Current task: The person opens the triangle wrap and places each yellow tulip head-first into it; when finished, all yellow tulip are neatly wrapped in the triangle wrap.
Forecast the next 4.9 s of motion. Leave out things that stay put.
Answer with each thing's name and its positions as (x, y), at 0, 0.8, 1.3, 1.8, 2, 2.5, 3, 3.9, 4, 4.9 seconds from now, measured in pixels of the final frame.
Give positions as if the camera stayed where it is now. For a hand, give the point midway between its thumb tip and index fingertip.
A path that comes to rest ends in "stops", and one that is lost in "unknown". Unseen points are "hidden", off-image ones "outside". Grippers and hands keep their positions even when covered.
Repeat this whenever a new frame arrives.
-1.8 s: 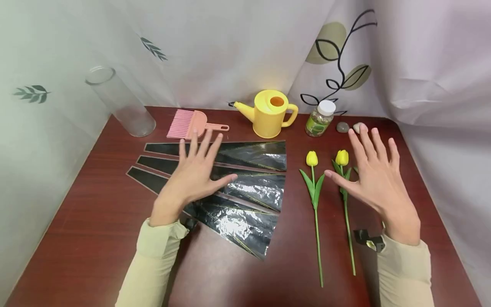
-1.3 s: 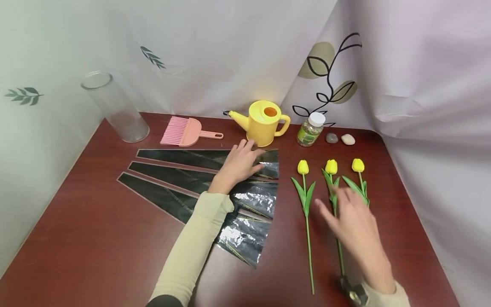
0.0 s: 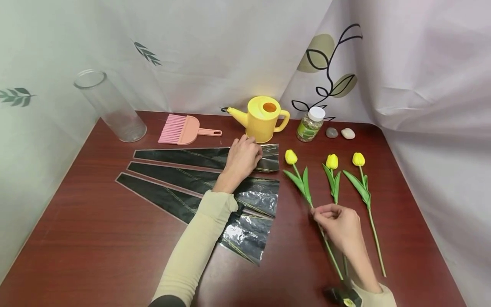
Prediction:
yellow tulip: (310, 203) (343, 154) (287, 154) (272, 162) (269, 162) (271, 161) (268, 162) (245, 159) stops
black triangular plastic wrap: (216, 157) (216, 157) (208, 158) (205, 156) (204, 157) (205, 156) (207, 157) (213, 156) stops
left hand: (257, 157) (257, 155) (250, 151) (244, 155) (243, 155) (244, 155) (247, 155) (255, 155) stops
right hand: (315, 215) (329, 152) (277, 154) (265, 161) (279, 156) (303, 162) (298, 163) (272, 162) (272, 162) (293, 165)

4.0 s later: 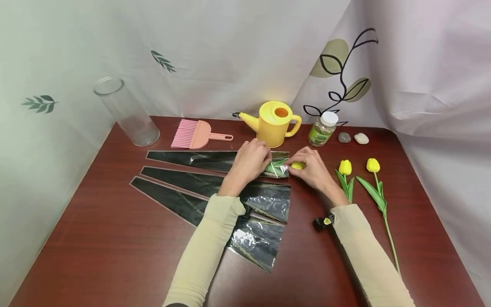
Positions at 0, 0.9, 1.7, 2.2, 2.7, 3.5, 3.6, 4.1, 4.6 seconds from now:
yellow tulip: (255, 164) (254, 165) (241, 164) stops
black triangular plastic wrap: (213, 184) (213, 184) (213, 184) (213, 184) (213, 184) (225, 189) stops
left hand: (266, 160) (264, 160) (268, 160) (271, 161) (271, 161) (277, 204) (276, 204) (273, 202) (272, 200)
right hand: (283, 167) (305, 170) (291, 168) (288, 167) (311, 166) (357, 221) stops

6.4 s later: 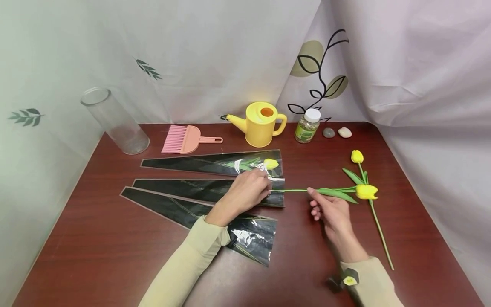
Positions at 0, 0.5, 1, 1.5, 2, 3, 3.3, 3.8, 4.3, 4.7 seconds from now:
yellow tulip: (316, 190) (286, 194) (282, 194) (283, 196) (283, 197) (250, 193) (249, 193) (248, 193) (248, 193) (239, 193)
right hand: (309, 195) (281, 199) (317, 177) (315, 196) (319, 198) (287, 193) (287, 194) (302, 194) (303, 197) (293, 196)

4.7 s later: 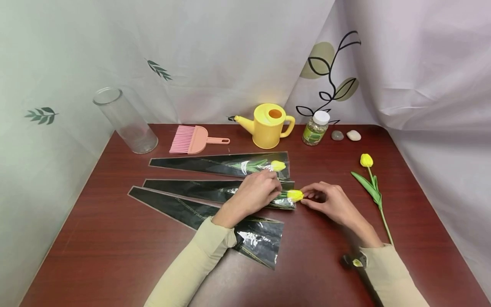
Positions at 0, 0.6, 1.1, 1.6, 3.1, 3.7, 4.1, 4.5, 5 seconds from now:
yellow tulip: (246, 194) (239, 193) stops
yellow tulip: (381, 207) (381, 207) (381, 207) (381, 207) (383, 208) (380, 200) (386, 197) (373, 232) (303, 236)
left hand: (278, 194) (278, 195) (277, 195) (278, 195) (268, 237) (271, 237) (272, 237) stops
right hand: (300, 199) (293, 201) (291, 201) (335, 203) (384, 219) (382, 210) (382, 208) (362, 232) (295, 240)

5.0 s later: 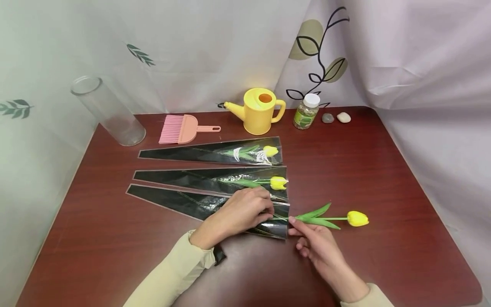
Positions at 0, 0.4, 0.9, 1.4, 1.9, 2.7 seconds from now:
yellow tulip: (296, 219) (287, 223) (288, 222) (287, 222) (257, 223) (248, 222)
right hand: (288, 223) (287, 234) (325, 222) (320, 230) (291, 236) (301, 237)

